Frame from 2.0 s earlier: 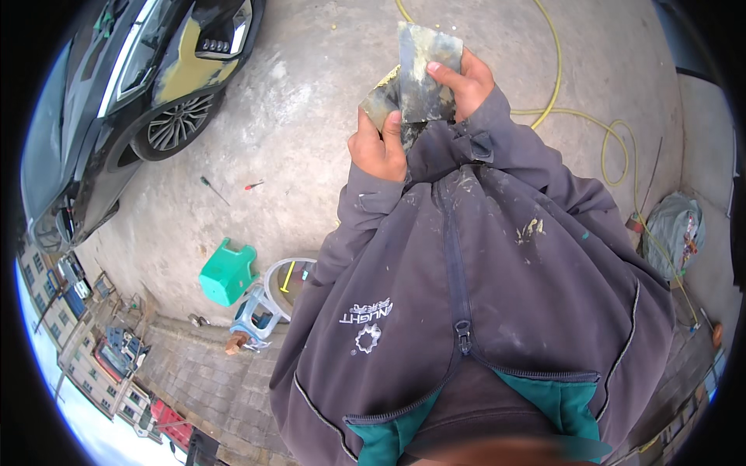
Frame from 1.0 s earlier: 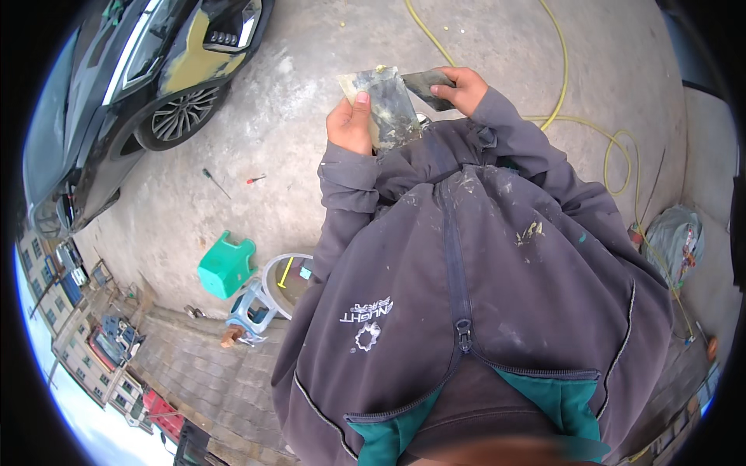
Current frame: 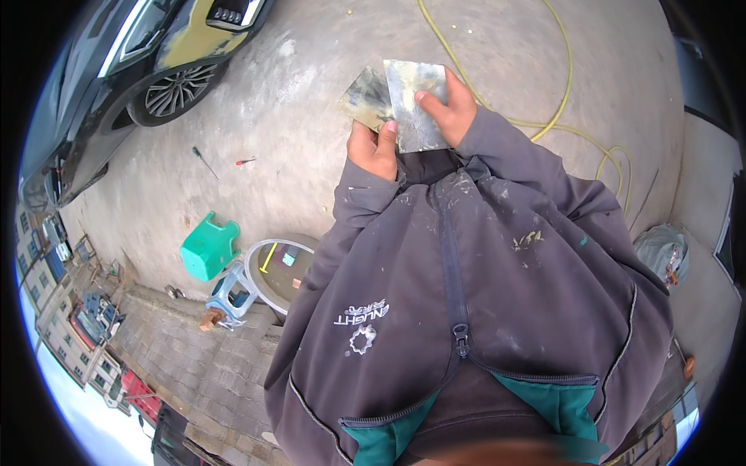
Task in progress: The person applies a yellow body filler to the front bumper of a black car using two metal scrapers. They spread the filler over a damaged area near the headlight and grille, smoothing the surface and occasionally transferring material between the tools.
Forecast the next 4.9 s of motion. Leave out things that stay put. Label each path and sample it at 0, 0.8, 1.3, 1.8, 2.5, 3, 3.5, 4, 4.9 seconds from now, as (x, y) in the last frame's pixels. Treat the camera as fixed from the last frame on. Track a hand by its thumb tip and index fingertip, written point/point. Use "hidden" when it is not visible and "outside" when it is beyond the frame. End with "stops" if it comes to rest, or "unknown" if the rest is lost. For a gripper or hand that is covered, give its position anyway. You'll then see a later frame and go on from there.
metal scraper with filler-coated edge: (367, 100) (285, 178) (209, 156) (196, 143) (239, 148) (199, 134) (180, 159) (217, 159) (230, 138)
wide metal scraper: (417, 105) (251, 138) (244, 121) (225, 107) (200, 112) (221, 88) (217, 97) (207, 114) hidden
left hand: (390, 123)/(383, 103) (265, 166)/(277, 149) (200, 163)/(209, 153) (195, 148)/(189, 137) (224, 141)/(224, 128) (194, 135)/(195, 127) (170, 154)/(173, 124) (205, 138)/(222, 121) (208, 133)/(219, 117)
right hand: (420, 94)/(418, 76) (247, 131)/(242, 114) (241, 117)/(234, 115) (216, 95)/(216, 82) (195, 104)/(192, 92) (226, 94)/(216, 91) (208, 89)/(209, 85) (200, 105)/(201, 97) (199, 100)/(206, 110)

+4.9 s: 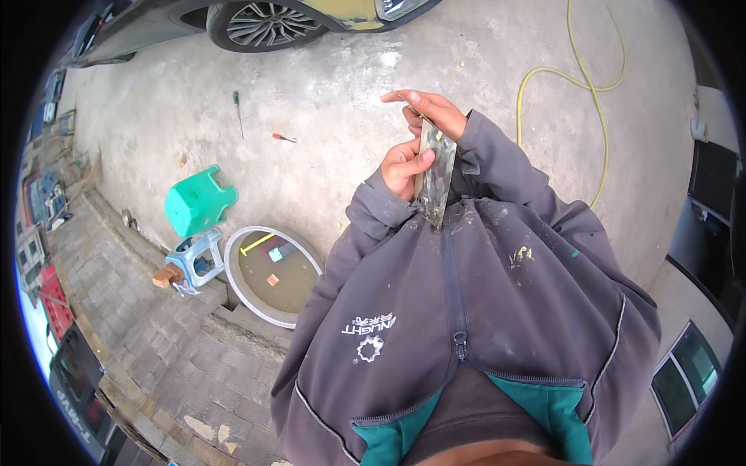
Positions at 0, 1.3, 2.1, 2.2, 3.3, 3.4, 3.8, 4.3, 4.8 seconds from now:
metal scraper with filler-coated edge: (435, 172) (286, 91) outside outside outside outside outside outside outside
wide metal scraper: hidden (431, 44) outside outside outside outside outside outside outside
left hand: (414, 147)/(426, 136) (277, 80)/(281, 87) outside outside outside outside outside outside outside
right hand: (415, 98)/(394, 106) (437, 38)/(431, 35) outside outside outside outside outside outside outside

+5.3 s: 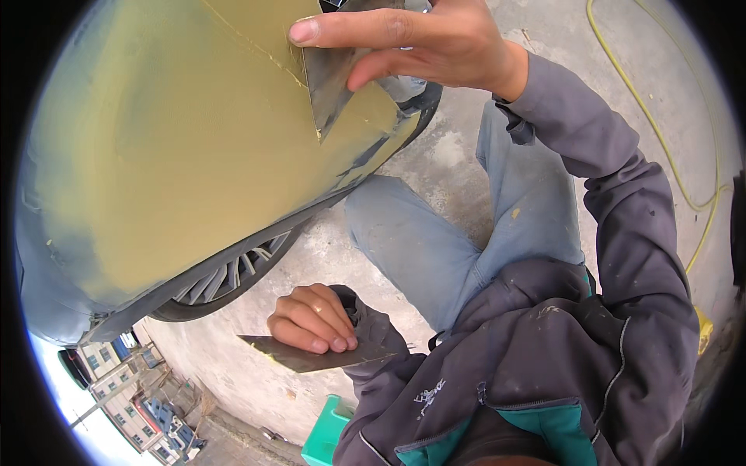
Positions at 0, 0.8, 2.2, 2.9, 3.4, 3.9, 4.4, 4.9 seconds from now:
metal scraper with filler-coated edge: (312, 355) (436, 273) (414, 289) stops
wide metal scraper: (330, 79) (383, 134) (404, 124) (405, 118) (396, 109) (393, 100) (370, 89) (395, 118)
left hand: (315, 357)/(323, 349) (420, 267)/(433, 254) (393, 283)/(401, 271) stops
right hand: (346, 75)/(300, 47) (397, 113)/(383, 118) (410, 120)/(408, 104) (404, 117)/(412, 94) (399, 106)/(410, 86) (398, 94)/(406, 74) (384, 76)/(392, 59) (403, 108)/(404, 97)

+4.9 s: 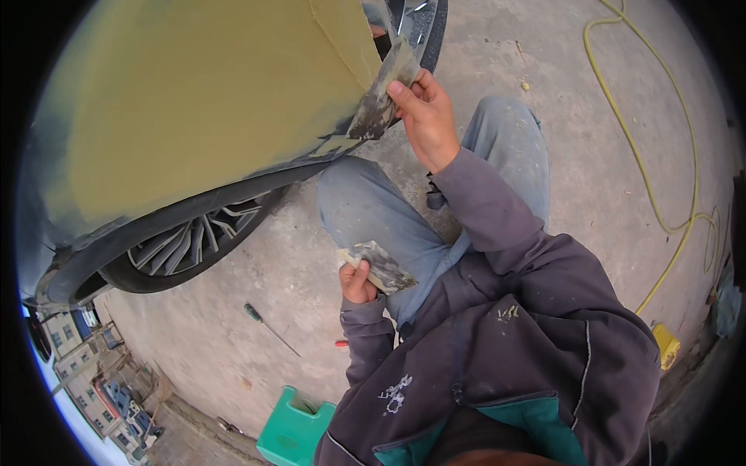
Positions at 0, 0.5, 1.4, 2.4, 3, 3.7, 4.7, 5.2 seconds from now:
metal scraper with filler-coated edge: (378, 267) (378, 267) (379, 266) (411, 240) stops
wide metal scraper: (384, 93) (380, 78) (375, 33) hidden outside outside outside (291, 14)
left hand: (362, 264)/(370, 250) (363, 263)/(372, 249) (363, 262)/(372, 249) (401, 234)/(410, 225) (405, 238)/(412, 227) (405, 240)/(411, 228) stops
right hand: (393, 84)/(395, 76) (392, 66)/(392, 61) (389, 17)/(387, 20) unknown

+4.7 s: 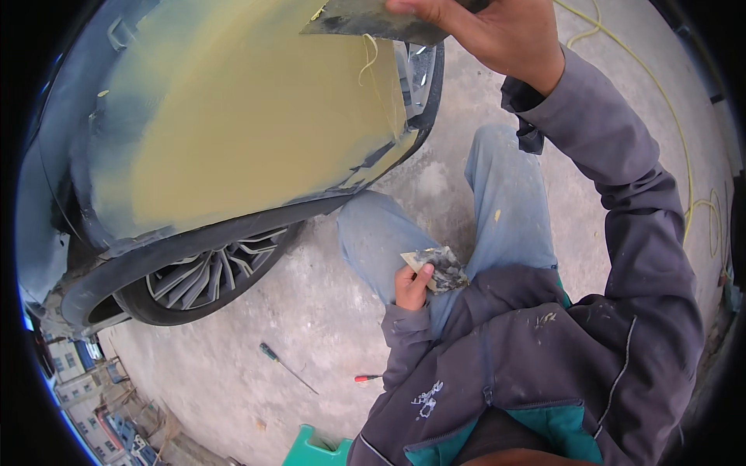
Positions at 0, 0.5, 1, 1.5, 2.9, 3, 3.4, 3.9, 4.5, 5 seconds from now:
metal scraper with filler-coated edge: (437, 268) (437, 269) (437, 270) (439, 269) (438, 271) (437, 272) (437, 270) (422, 280) (411, 294) (410, 291)
wide metal scraper: (373, 17) (362, 50) (358, 69) (358, 88) (374, 130) (377, 136) (403, 139) (408, 160) (405, 153) (404, 150)
left hand: (429, 266)/(434, 257) (429, 266)/(436, 258) (431, 267)/(436, 259) (431, 267)/(436, 258) (430, 268)/(437, 260) (430, 268)/(437, 259) (429, 267)/(434, 258) (409, 277)/(413, 265) (398, 291)/(399, 277) (396, 290)/(397, 277)
right hand: (391, 5)/outside (383, 34)/outside (379, 52)/outside (384, 67)/(383, 22) (392, 122)/(391, 107) (393, 127)/(393, 113) (411, 164)/(406, 150) (420, 148)/(416, 143) (412, 141)/(409, 140) (425, 140)/(418, 137)

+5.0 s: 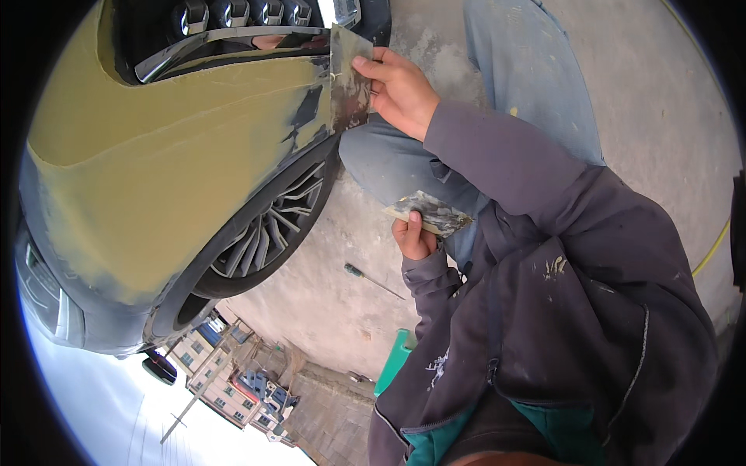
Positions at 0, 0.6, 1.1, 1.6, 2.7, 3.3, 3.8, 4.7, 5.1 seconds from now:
metal scraper with filler-coated edge: (430, 213) (409, 193) (427, 208) (427, 209) (425, 207) (420, 220) (427, 218) (431, 215) (417, 203)
wide metal scraper: (351, 77) (425, 71) (362, 49) (357, 58) (397, 73) (433, 91) (342, 126) (416, 82) (451, 145)
left hand: (412, 218)/(415, 200) (394, 193)/(397, 176) (411, 204)/(415, 192) (411, 205)/(415, 192) (408, 204)/(413, 192) (405, 217)/(418, 212) (410, 217)/(422, 207) (414, 214)/(422, 200) (397, 202)/(401, 180)
right hand: (368, 55)/(364, 53) (425, 50)/(416, 44) (392, 61)/(368, 45) (390, 71)/(367, 58) (403, 55)/(390, 48) (432, 108)/(432, 94) (349, 126)/(344, 109) (431, 102)/(425, 100) (435, 135)/(428, 136)

